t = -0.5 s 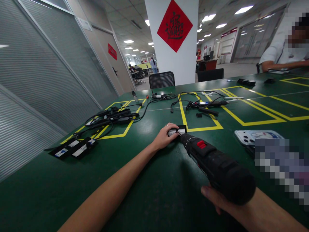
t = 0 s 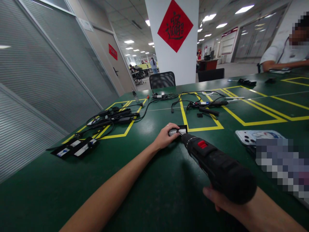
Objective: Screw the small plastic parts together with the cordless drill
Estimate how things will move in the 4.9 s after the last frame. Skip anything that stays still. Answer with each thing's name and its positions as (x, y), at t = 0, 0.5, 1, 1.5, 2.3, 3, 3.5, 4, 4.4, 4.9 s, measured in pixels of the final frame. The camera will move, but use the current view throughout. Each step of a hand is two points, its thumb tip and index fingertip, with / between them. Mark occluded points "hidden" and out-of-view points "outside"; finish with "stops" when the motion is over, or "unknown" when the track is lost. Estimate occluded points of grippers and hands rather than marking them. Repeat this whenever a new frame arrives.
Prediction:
black and red cordless drill: (219, 166) (221, 164) (221, 164) (216, 162) (217, 162) (220, 163) (222, 164) (220, 165) (224, 160) (223, 161)
right hand: (206, 188)/(208, 186) (215, 202)/(219, 204) (214, 200)/(220, 210) (212, 193)/(214, 197) (212, 192)/(204, 184) unknown

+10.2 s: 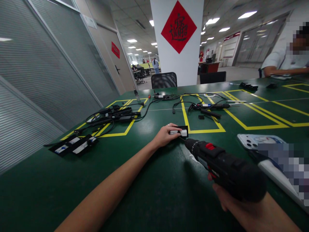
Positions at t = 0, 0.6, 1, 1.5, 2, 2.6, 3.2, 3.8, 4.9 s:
black and red cordless drill: (226, 168) (223, 170) (220, 171) (222, 166) (223, 164) stops
right hand: (218, 186)/(212, 177) (215, 182)/(209, 175) (217, 190)/(206, 169) (217, 183)/(210, 172) (220, 182)/(214, 174) (219, 179)/(212, 170) (219, 179)/(213, 171) (218, 180)/(212, 169) (217, 182)/(214, 181)

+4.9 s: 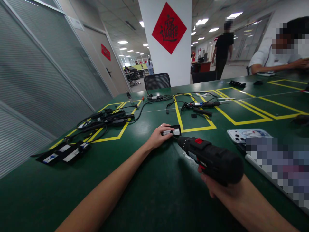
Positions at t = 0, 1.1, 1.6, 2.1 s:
right hand: (205, 176)/(203, 175) (204, 172)/(201, 165) stops

